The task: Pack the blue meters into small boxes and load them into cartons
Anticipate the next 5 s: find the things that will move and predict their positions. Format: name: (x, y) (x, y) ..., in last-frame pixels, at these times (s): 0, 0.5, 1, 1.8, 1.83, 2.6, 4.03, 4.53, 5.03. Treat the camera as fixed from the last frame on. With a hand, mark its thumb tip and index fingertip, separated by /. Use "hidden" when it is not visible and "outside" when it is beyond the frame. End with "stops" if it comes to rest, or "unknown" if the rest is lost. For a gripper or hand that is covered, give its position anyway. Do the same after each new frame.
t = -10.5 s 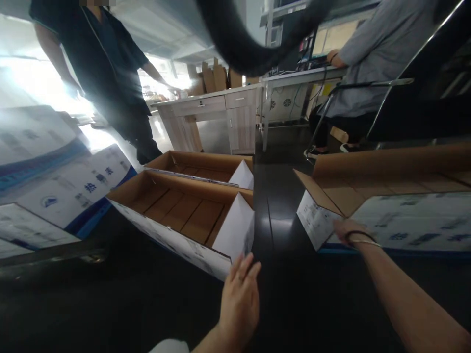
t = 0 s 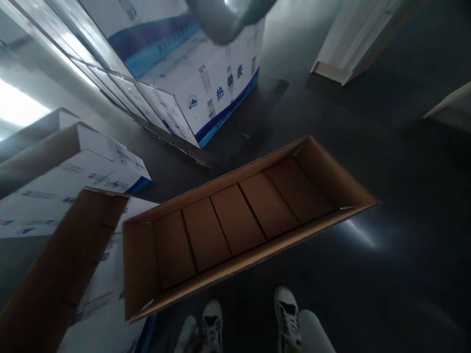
long white and blue carton: (237, 224) (248, 215) (249, 212) (251, 213) (250, 213) (248, 217) (219, 249) (235, 248) (235, 248)
small brown cardboard box: (174, 250) (174, 250) (174, 250) (181, 248) (180, 246) (169, 256) hidden (333, 273) (333, 273)
small brown cardboard box: (206, 233) (206, 233) (206, 233) (206, 233) (206, 233) (206, 233) (206, 233) (203, 237) (202, 243)

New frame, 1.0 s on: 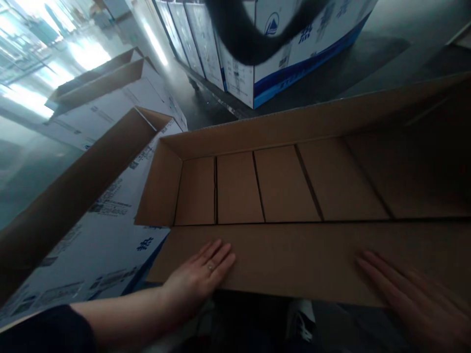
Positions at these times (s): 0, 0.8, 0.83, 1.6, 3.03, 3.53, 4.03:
long white and blue carton: (287, 196) (295, 192) (294, 192) (294, 192) (254, 200) (282, 201) (282, 201)
small brown cardboard box: (196, 191) (201, 198) (200, 197) (189, 194) hidden (428, 320) (428, 320)
small brown cardboard box: (239, 188) (239, 188) (239, 188) (239, 188) (239, 188) (230, 193) (229, 195)
left hand: (208, 282)/(237, 261) (229, 275)/(244, 265) (229, 275)/(244, 265) (231, 274)/(244, 265) (220, 247)/(231, 241) (244, 184)/(244, 174) (233, 154)/(233, 159)
right hand: (376, 287)/(350, 264) (199, 164)/(205, 161) (198, 165)/(205, 163) (200, 171)/(200, 169) unknown

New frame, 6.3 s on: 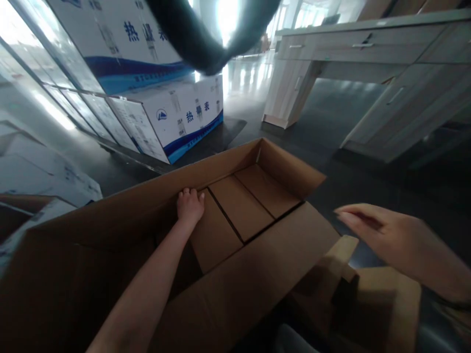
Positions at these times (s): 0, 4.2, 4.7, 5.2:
long white and blue carton: (191, 245) (240, 214) (240, 223) (240, 223)
small brown cardboard box: (241, 207) hidden hidden (400, 204)
left hand: (202, 195)/(196, 196) (252, 273)/(235, 243) (242, 197)/(238, 191) (250, 170)/(239, 173)

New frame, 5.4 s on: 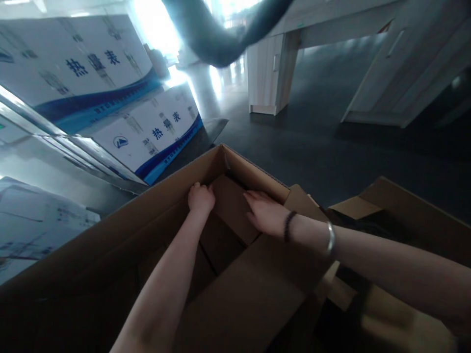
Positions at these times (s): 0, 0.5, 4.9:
long white and blue carton: (191, 260) (191, 260) (75, 318)
left hand: (212, 185)/(207, 190) (209, 190)/(209, 191) outside
right hand: (249, 214)/(241, 200) (239, 209)/(239, 187) unknown

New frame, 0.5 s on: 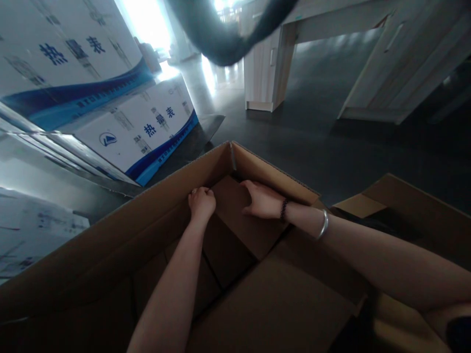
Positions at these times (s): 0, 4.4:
long white and blue carton: (202, 260) (98, 323)
left hand: (208, 191)/(208, 192) outside

